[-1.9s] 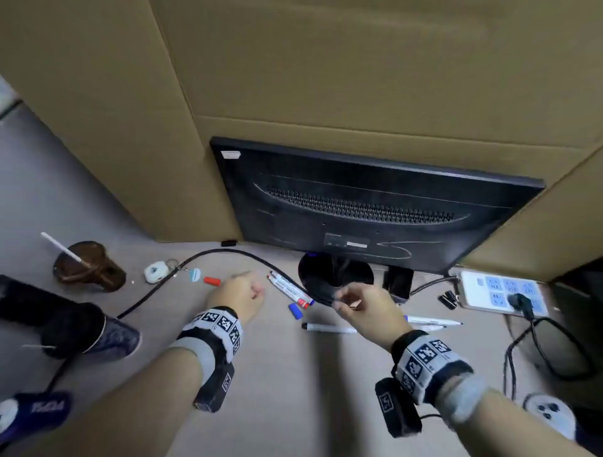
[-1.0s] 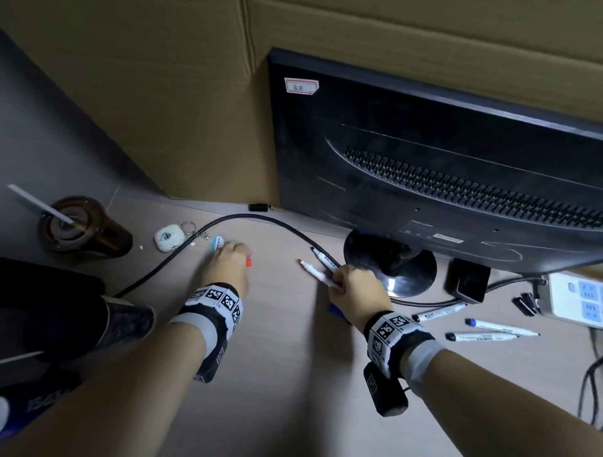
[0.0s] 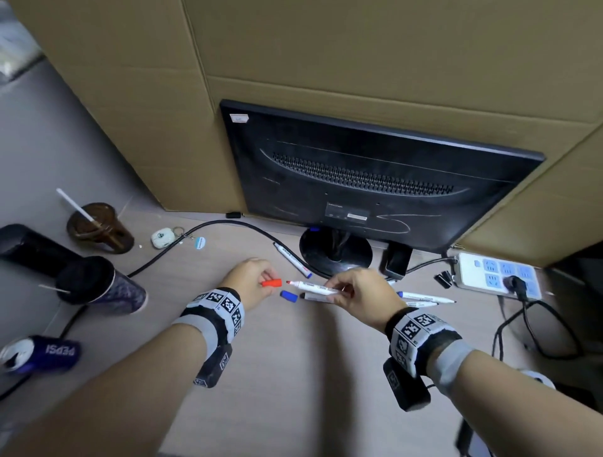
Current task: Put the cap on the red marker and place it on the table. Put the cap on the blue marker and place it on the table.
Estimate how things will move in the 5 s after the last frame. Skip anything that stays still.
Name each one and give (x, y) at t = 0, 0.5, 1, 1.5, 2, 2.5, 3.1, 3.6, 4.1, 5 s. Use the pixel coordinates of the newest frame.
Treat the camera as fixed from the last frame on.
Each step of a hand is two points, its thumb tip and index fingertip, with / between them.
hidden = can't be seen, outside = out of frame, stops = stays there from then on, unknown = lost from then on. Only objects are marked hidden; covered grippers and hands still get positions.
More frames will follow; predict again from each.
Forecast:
red marker: (315, 288) (326, 293) (330, 282) (332, 288) (240, 276) (243, 267) (238, 262) stops
red marker cap: (271, 283) (287, 289) (306, 284) (307, 290) (226, 292) (234, 283) hidden hidden hidden (229, 286)
blue marker: (293, 261) (293, 261) (293, 261) (293, 261) (293, 261) (293, 261) (294, 261) (282, 253) (293, 275) (313, 294)
long blue marker cap: (288, 296) (288, 296) (288, 296) (288, 296) (288, 296) (287, 299) (327, 284) (335, 287) (345, 284) (348, 300)
left hand: (273, 292)/(277, 284) (288, 296)/(292, 288) (312, 292)/(315, 284) (314, 300)/(318, 293) (227, 294)/(224, 298) (240, 282)/(231, 274) (291, 248)/(273, 264) (280, 268)/(277, 272) (284, 280)/(294, 277) (304, 292)/(307, 297)
right hand: (329, 298)/(326, 292) (340, 302)/(337, 294) (347, 288)/(345, 288) (343, 292)/(345, 291) (334, 300)/(329, 301) (286, 294)/(288, 289) (324, 286)/(320, 279) (333, 290)/(328, 281) (345, 287)/(345, 283) (345, 309)/(345, 300)

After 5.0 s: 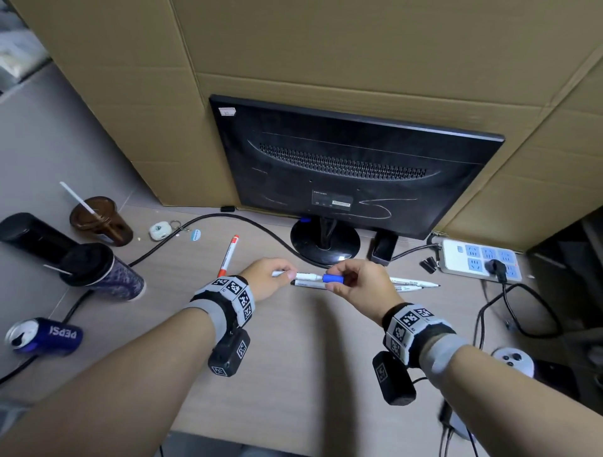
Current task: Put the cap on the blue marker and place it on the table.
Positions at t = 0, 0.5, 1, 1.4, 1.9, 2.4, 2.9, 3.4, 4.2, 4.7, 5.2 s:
blue marker: (301, 277) (305, 276) (308, 276) (290, 270) (310, 272) (289, 252) (247, 240) (248, 240) (257, 245) (297, 261) (316, 270)
long blue marker cap: (333, 279) (330, 277) (334, 278) (367, 288) (369, 308) (347, 303) stops
short blue marker cap: (305, 220) (305, 220) (305, 220) (305, 220) (305, 220) (305, 220) hidden hidden hidden (327, 250) (334, 266)
left hand: (292, 273)/(295, 278) (295, 270)/(290, 288) (299, 271)/(302, 285) (278, 269)/(281, 281) (297, 272)/(300, 282) (276, 252)/(282, 265) (238, 245)/(245, 256) (240, 245)/(247, 254) (245, 249)/(254, 259) (281, 261)/(286, 269) (303, 270)/(307, 279)
right hand: (330, 287)/(330, 279) (325, 283)/(325, 279) (328, 283)/(329, 281) (360, 291)/(357, 288) (364, 313)/(368, 308) (345, 273)/(345, 272) (281, 245)/(293, 222) (287, 244)/(298, 225) (290, 240)/(293, 247) (335, 251)/(330, 247) (345, 264)/(339, 260)

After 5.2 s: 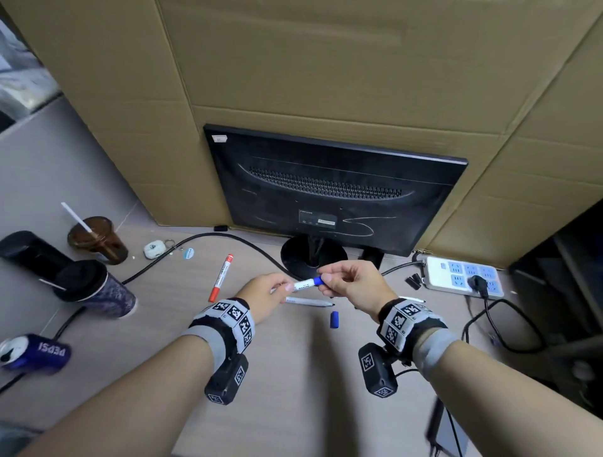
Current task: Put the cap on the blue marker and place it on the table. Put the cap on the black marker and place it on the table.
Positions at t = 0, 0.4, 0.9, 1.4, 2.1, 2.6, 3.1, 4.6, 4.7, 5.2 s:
blue marker: (301, 285) (308, 277) (293, 288) (258, 295) (263, 279) (262, 286) stops
short blue marker cap: (318, 281) (324, 273) (307, 284) (280, 289) (266, 302) (257, 310) stops
black marker: (309, 302) (309, 302) (309, 302) (309, 302) (309, 302) (309, 302) (309, 302) (312, 290) stops
left hand: (288, 285)/(292, 293) (294, 275)/(302, 288) (278, 280)/(283, 296) (245, 274)/(250, 267) (209, 280)/(210, 275) (221, 296)/(221, 285) (232, 284)/(234, 275) (301, 302)/(303, 294) (300, 300)/(301, 293) (302, 302)/(306, 295)
right hand: (328, 278)/(323, 275) (330, 270)/(324, 268) (310, 280)/(305, 282) (254, 282)/(264, 296) (260, 274)/(266, 288) (239, 285)/(253, 291) (305, 281)/(311, 286) (391, 293)/(396, 289) (390, 289)/(394, 293) (401, 298)/(392, 298)

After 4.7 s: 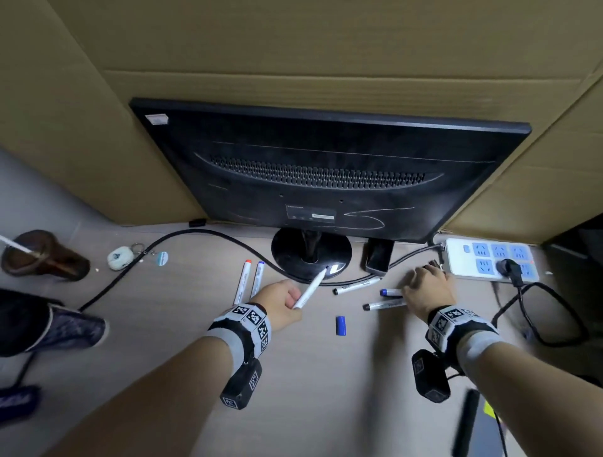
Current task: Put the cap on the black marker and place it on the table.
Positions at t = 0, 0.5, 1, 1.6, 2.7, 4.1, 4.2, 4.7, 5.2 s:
black marker: (311, 288) (315, 290) (313, 302) (340, 314) (349, 332) (301, 329) (290, 328) (287, 314) (287, 323)
black marker cap: hidden hidden hidden hidden (407, 337) (305, 302) (293, 306) (286, 291) (288, 289)
black marker: (384, 304) (384, 304) (396, 333) (392, 375) (410, 389) (410, 389) (410, 389) (391, 382) (399, 334)
blue marker: (392, 292) (392, 292) (401, 318) (394, 350) (404, 364) stops
left hand: (298, 313)/(299, 304) (301, 316)/(305, 305) (302, 327)/(310, 321) (325, 338)/(334, 337) (340, 335)/(332, 342) (298, 337)/(293, 334) (288, 339)/(281, 332) (294, 326)/(280, 320) (280, 319)/(271, 310)
right hand: (405, 285)/(408, 287) (417, 293)/(407, 292) (425, 303)/(415, 294) (403, 372)/(400, 368) (405, 350)/(401, 334) (402, 369)/(397, 360) (402, 385)/(403, 369) (405, 385)/(399, 377) (400, 332)/(403, 332)

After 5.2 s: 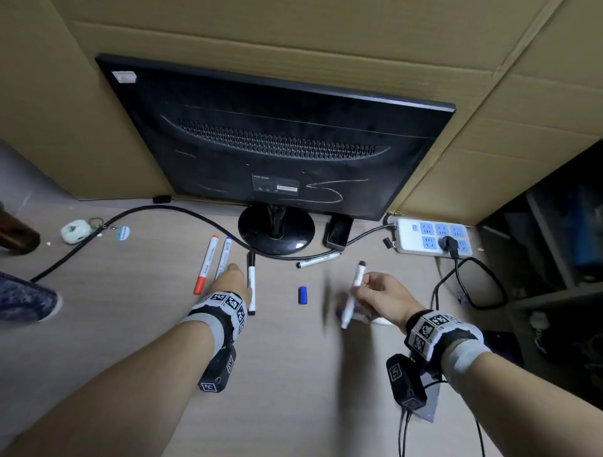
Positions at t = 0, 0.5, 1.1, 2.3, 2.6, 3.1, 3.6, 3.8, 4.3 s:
black marker: (353, 295) (289, 250) (229, 247) (226, 249) (225, 245) (280, 280) (309, 297) (305, 311) (307, 304)
black marker cap: (161, 199) (161, 199) (166, 198) (162, 209) (179, 228) (220, 274) (238, 290) (255, 284) (273, 283)
left hand: (245, 289)/(236, 282) (173, 255)/(177, 247) (159, 209)/(164, 193) (164, 208)/(161, 200) (168, 227)/(174, 225) (225, 292)/(230, 279) (240, 280)/(247, 275) (254, 272)/(254, 278) (275, 269)/(275, 275)
right hand: (355, 294)/(357, 293) (306, 276)/(308, 266) (240, 266)/(240, 258) (238, 268)/(238, 262) (240, 264)/(237, 255) (297, 299)/(288, 282) (322, 312)/(316, 297) (323, 322)/(312, 311) (322, 316)/(311, 303)

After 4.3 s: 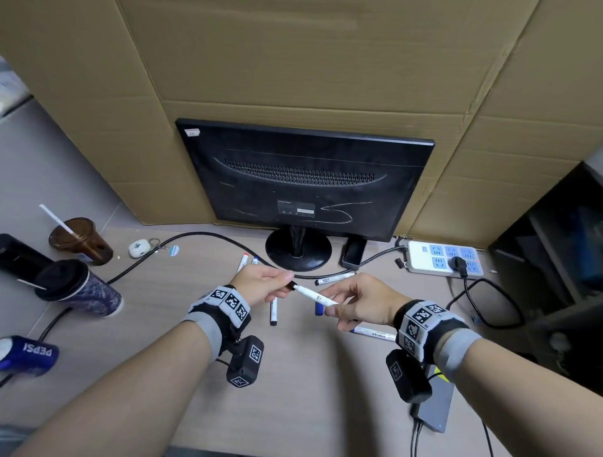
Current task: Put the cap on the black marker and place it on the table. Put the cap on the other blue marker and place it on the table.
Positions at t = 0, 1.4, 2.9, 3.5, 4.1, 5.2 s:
long blue marker cap: (319, 308) hidden (431, 315) (425, 310) (374, 289) (349, 277)
black marker: (316, 296) (298, 306) (278, 294) (278, 294) hidden hidden
black marker cap: (290, 285) (292, 286) (275, 281) (275, 281) hidden hidden
blue marker: (375, 334) (375, 334) (375, 334) (376, 296) (338, 279) (322, 278)
left hand: (292, 272)/(292, 278) (253, 293)/(251, 300) (363, 316)/(364, 308) (355, 303)/(354, 303) (314, 273)/(322, 287) (306, 273)/(314, 288)
right hand: (330, 312)/(322, 301) (297, 309)/(303, 311) (424, 317)/(425, 312) (416, 315)/(420, 309) (373, 298)/(371, 290) (343, 281)/(341, 277)

